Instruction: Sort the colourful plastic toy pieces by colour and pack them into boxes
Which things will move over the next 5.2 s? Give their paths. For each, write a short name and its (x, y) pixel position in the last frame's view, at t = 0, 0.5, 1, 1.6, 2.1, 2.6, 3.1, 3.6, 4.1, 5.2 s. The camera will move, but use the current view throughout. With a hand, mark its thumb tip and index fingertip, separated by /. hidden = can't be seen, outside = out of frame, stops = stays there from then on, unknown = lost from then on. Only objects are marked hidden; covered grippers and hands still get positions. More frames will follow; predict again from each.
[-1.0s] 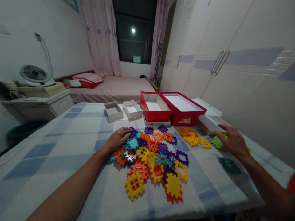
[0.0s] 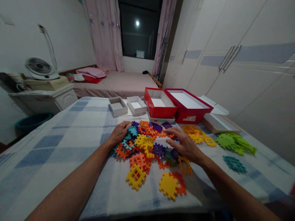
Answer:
lime green toy piece: (170, 156) (169, 157) (173, 148) (244, 138) hidden hidden hidden hidden hidden hidden
purple frame piece: (188, 152) (188, 152) (188, 152) (188, 152) (188, 152) (188, 147) (179, 146) (177, 132) (178, 132) (169, 126)
right hand: (168, 141)/(163, 133) (168, 165)/(164, 150) (178, 142)/(173, 139) (247, 132)/(242, 132) (195, 149)/(191, 144) (184, 150)/(185, 142) (177, 152)/(177, 143) (173, 136)/(174, 129) (175, 137)/(176, 128) (168, 129)/(165, 123)

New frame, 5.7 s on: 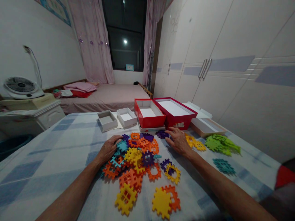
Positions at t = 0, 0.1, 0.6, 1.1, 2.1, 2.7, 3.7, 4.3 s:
solid purple toy piece: (148, 137) (148, 137) (148, 137) (148, 137) (146, 137) (146, 135) (164, 136) (164, 136)
teal toy piece: (158, 157) (158, 157) (158, 157) (158, 157) (158, 157) (158, 157) (155, 158) (191, 147)
right hand: (166, 138)/(164, 133) (169, 141)/(167, 134) (188, 142)/(188, 134) (182, 141)/(182, 133) (147, 141)/(141, 135) (149, 140)/(145, 132) (157, 159)/(154, 159) (197, 151)/(194, 148)

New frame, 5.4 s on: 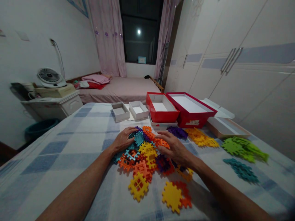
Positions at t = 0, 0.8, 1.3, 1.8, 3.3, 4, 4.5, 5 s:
purple window piece: (163, 163) (163, 163) (163, 163) (163, 163) (163, 163) (174, 148) (184, 133) hidden
purple window piece: hidden hidden hidden hidden (136, 131) (138, 130) (139, 128) (157, 127)
left hand: (132, 138)/(139, 131) (136, 138)/(140, 132) (137, 139)/(143, 130) (140, 135)/(141, 123) (135, 133)/(135, 130) (134, 134)/(136, 128) (135, 130)/(137, 124) (144, 134)/(145, 124)
right hand: (160, 146)/(154, 138) (154, 143)/(150, 139) (153, 141)/(151, 141) (151, 144)/(150, 141) (168, 141)/(166, 138) (171, 139)/(168, 138) (162, 129)/(159, 125) (161, 126)/(158, 126)

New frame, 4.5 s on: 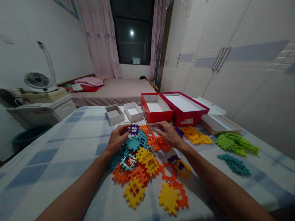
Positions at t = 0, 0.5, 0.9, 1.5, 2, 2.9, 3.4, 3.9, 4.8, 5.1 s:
purple window piece: (134, 130) (152, 128) (170, 135) (170, 134) hidden hidden hidden hidden hidden hidden
purple toothed piece: (173, 161) (173, 161) (173, 161) (176, 161) (171, 134) (171, 134) hidden hidden hidden hidden
yellow frame piece: (183, 168) (183, 168) (183, 168) (184, 169) (185, 179) (185, 179) hidden hidden hidden hidden
left hand: (129, 133)/(131, 126) (138, 137)/(139, 126) (140, 142)/(141, 139) (135, 135)/(135, 137) (140, 142)/(142, 139) (128, 129)/(130, 128) (128, 130)/(130, 128) stops
right hand: (156, 130)/(154, 126) (156, 127)/(153, 127) (174, 136)/(173, 132) (179, 163)/(175, 157) (175, 134)/(174, 135) (141, 140)/(139, 137) (145, 144)/(142, 139) (145, 147)/(142, 141) (145, 142)/(144, 140) (145, 145)/(143, 144)

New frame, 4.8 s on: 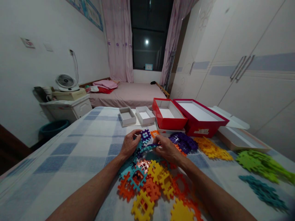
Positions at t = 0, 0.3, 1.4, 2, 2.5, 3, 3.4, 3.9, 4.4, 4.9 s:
bunch of teal toy pieces: hidden hidden (144, 140) (144, 140) (144, 140) (144, 140) (141, 141) (141, 143) (135, 147) (135, 143)
left hand: (141, 135)/(143, 131) (141, 136)/(144, 132) (135, 132)/(137, 128) (136, 136)/(138, 134) (137, 136)/(139, 134) (138, 136)/(139, 134) (135, 135)/(138, 132) (134, 134)/(137, 131) (128, 129)/(133, 128) (128, 126)/(133, 128)
right hand: (157, 148)/(156, 146) (157, 151)/(155, 149) (164, 135)/(162, 131) (157, 142)/(155, 137) (154, 151)/(153, 145) (161, 141)/(158, 142) (147, 143)/(145, 139) (147, 144)/(145, 135) (135, 143)/(138, 141) (135, 142)/(136, 133)

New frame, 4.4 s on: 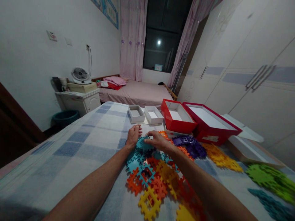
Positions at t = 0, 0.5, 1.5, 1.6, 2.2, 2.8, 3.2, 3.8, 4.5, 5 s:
bunch of teal toy pieces: (145, 144) (145, 141) (260, 202) (259, 202) (265, 201) stops
small stack of teal toy pieces: hidden hidden (169, 155) (169, 155) (168, 156) (174, 156) (174, 159) (161, 155) (193, 151) (234, 191)
purple frame piece: hidden hidden (153, 147) (153, 147) (153, 147) (154, 147) (155, 147) (149, 136) stops
left hand: (138, 126)/(142, 126) (138, 124)/(142, 126) (141, 127)/(143, 129) (141, 127)/(143, 129) (151, 137)/(152, 136) (154, 142)/(154, 138) (158, 151)/(158, 141) (150, 135)/(150, 131) stops
right hand: (145, 141)/(147, 139) (144, 139)/(146, 131) (257, 198)/(255, 189) (258, 198)/(257, 189) (174, 164)/(170, 152) (175, 153)/(173, 151) (174, 159)/(172, 155) (162, 156)/(159, 149) (196, 151)/(191, 145) (235, 185)/(230, 179)

